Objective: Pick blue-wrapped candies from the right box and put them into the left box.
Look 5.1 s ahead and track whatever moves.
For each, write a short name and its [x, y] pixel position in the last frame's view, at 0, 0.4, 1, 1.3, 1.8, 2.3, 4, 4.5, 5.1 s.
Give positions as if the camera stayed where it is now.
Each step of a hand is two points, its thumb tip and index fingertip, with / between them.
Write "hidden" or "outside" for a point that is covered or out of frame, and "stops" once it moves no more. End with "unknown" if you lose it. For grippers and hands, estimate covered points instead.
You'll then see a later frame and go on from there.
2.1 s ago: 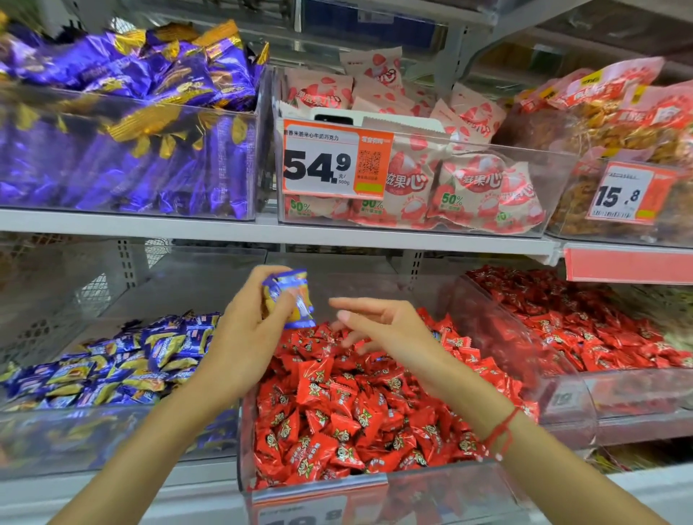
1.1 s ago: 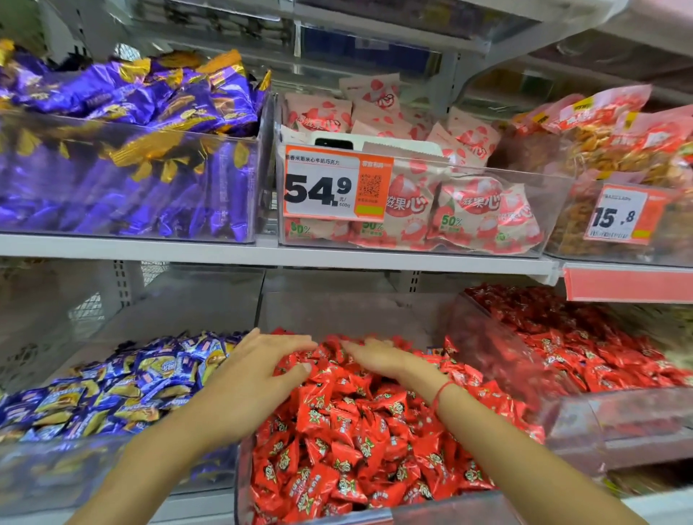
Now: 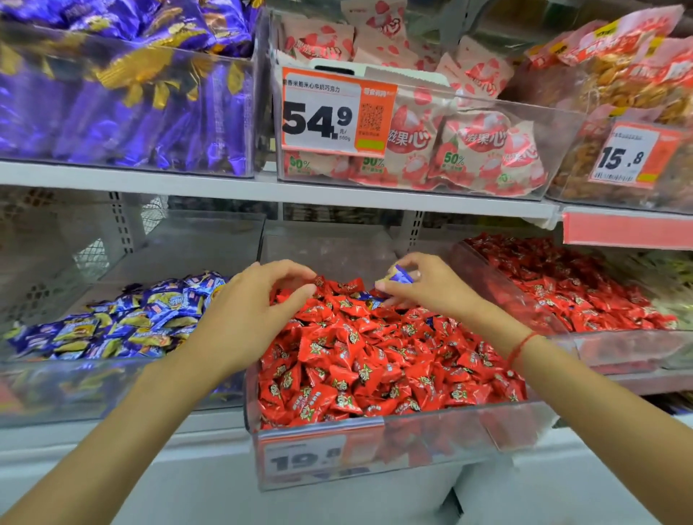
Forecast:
blue-wrapped candy: [401, 276] [319, 274] [326, 277] [327, 276] [314, 264] [221, 244] hidden hidden hidden
blue-wrapped candy: [371, 299] [368, 300] [365, 301] [378, 289] [315, 278] [220, 251] hidden hidden hidden
left hand: [317, 285]/[320, 278] [322, 284]/[326, 264] [305, 275]/[318, 257] [307, 274]/[322, 268] [299, 258]/[307, 254] [199, 236]/[203, 241] [272, 280]/[296, 295] [278, 279]/[296, 295] [364, 327]/[369, 323]
right hand: [376, 284]/[386, 278] [318, 261]/[302, 288] [369, 308]/[350, 298] [378, 285]/[372, 269] [306, 259]/[272, 258] [231, 223]/[208, 237] [399, 307]/[390, 331] [372, 318]/[374, 317] [393, 321]/[395, 320]

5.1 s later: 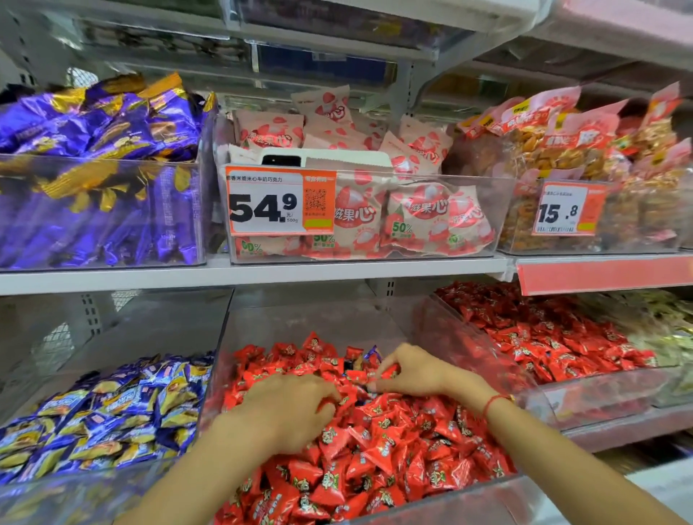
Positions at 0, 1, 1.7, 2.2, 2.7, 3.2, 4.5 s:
blue-wrapped candy: hidden [351, 327] [309, 326] [321, 329] [315, 323] [311, 327] [47, 369]
blue-wrapped candy: hidden hidden hidden [354, 336] [343, 312] hidden hidden
left hand: [335, 401]/[343, 393] [362, 319]/[357, 311] [306, 314]/[321, 316] [315, 318]/[330, 324] [330, 316]/[335, 315] [324, 319]/[328, 324] [53, 367]/[67, 371]
right hand: [370, 387]/[372, 385] [363, 328]/[359, 322] [352, 363]/[346, 355] [354, 334]/[346, 331] [365, 314]/[350, 318] [352, 369]/[350, 359] [170, 376]/[161, 355]

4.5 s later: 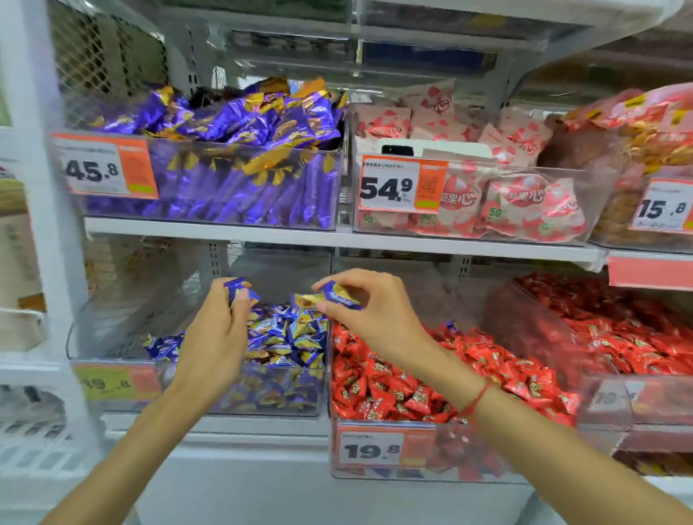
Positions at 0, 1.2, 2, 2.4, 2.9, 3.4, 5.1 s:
left hand: [244, 289]/[248, 294] [295, 311]/[292, 295] [453, 360]/[459, 326] [535, 383]/[547, 360] [495, 394]/[522, 376] [492, 380]/[497, 336] [444, 345]/[427, 363]
right hand: [318, 305]/[313, 290] [361, 339]/[347, 311] [546, 387]/[530, 366] [581, 363]/[576, 319] [587, 374]/[570, 333] [578, 362]/[569, 326] unknown

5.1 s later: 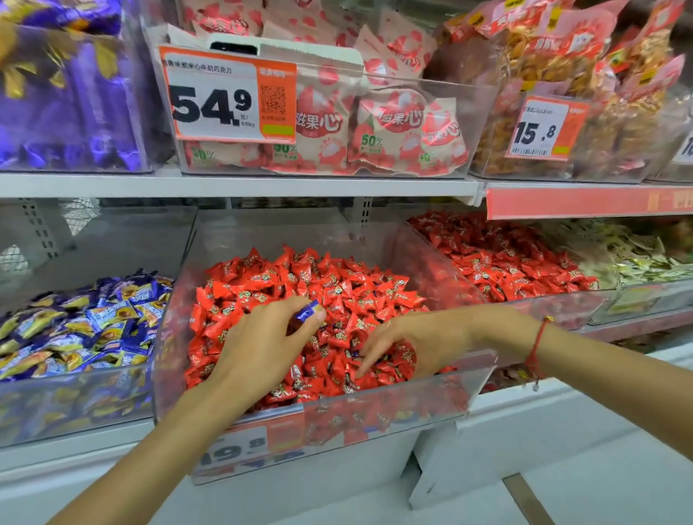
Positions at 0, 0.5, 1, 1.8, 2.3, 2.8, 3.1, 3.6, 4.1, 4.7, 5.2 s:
blue-wrapped candy: [307, 312] [336, 321] [331, 343] [348, 284] [260, 268] hidden hidden hidden hidden hidden hidden
blue-wrapped candy: hidden [371, 359] [360, 363] [372, 283] [276, 288] hidden hidden hidden hidden hidden hidden
blue-wrapped candy: hidden hidden hidden [376, 361] [376, 361] [376, 361] [376, 361] [376, 361] [340, 307] [339, 290] [175, 267]
left hand: [324, 306]/[307, 329] [358, 324]/[352, 325] [349, 348]/[329, 351] [336, 274]/[354, 284] [281, 267]/[277, 257] [143, 289]/[129, 290] [281, 284]/[294, 283] [380, 362]/[372, 339] [344, 311]/[329, 321] [326, 272]/[343, 275] [189, 266]/[204, 242]

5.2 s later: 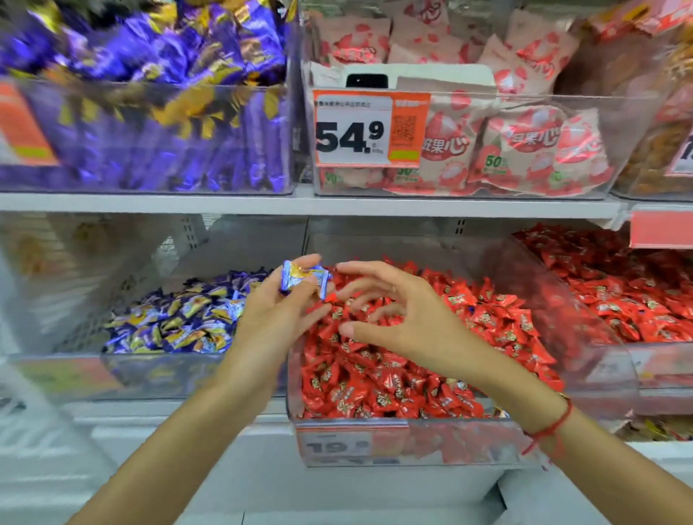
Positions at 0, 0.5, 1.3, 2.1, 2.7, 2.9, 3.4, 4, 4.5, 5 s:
left hand: [316, 278]/[328, 257] [305, 295]/[313, 274] [524, 422]/[543, 412] [516, 396]/[540, 390] [457, 335]/[464, 317] [487, 350]/[499, 335] [531, 385]/[534, 378] [526, 359]/[542, 353] [490, 339]/[498, 328] [479, 338]/[503, 346]
right hand: [342, 327]/[332, 273] [513, 352]/[498, 348] [566, 358]/[543, 350] [561, 360]/[535, 348] [560, 358]/[536, 343] [577, 359]/[574, 313] [581, 366]/[585, 337] [575, 361]/[579, 341] [566, 358]/[576, 311] [574, 359]/[572, 318]

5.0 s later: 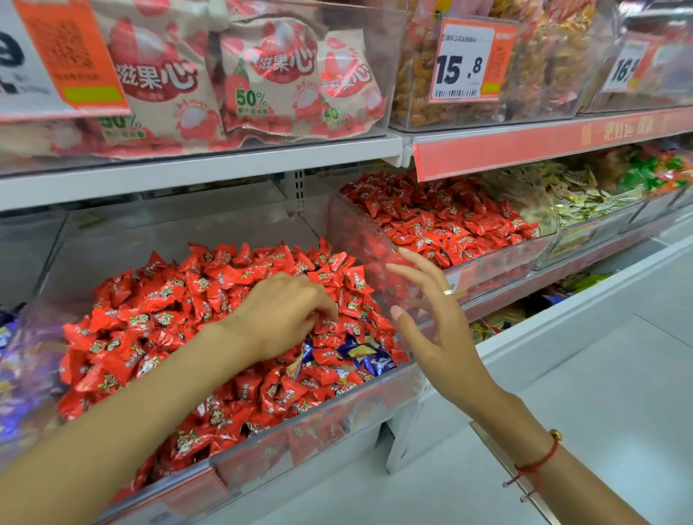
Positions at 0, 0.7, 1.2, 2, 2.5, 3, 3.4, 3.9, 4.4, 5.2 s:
blue-wrapped candy: [358, 350] [355, 345] [378, 292] [417, 265] [359, 269] [346, 288] [337, 302] [401, 276] [425, 301] [421, 282]
blue-wrapped candy: [377, 364] [377, 364] [377, 364] [371, 345] [358, 289] hidden hidden hidden hidden hidden
blue-wrapped candy: hidden hidden hidden hidden hidden hidden hidden hidden [338, 334] [396, 275]
left hand: [317, 308]/[344, 308] [362, 345]/[359, 332] [377, 303]/[378, 299] [363, 341]/[360, 346] [337, 281]/[334, 270] [277, 299]/[292, 287] [284, 295]/[302, 295] [345, 340]/[353, 329] [342, 316]/[343, 313] [388, 280]/[379, 283]
right hand: [395, 306]/[385, 266] [396, 305]/[383, 268] [372, 310]/[377, 274] [412, 272]/[407, 229] [334, 258]/[321, 260] [379, 364]/[360, 346] [314, 326]/[332, 321] [367, 244]/[377, 260] [381, 260]/[381, 288] [393, 226]/[390, 288]

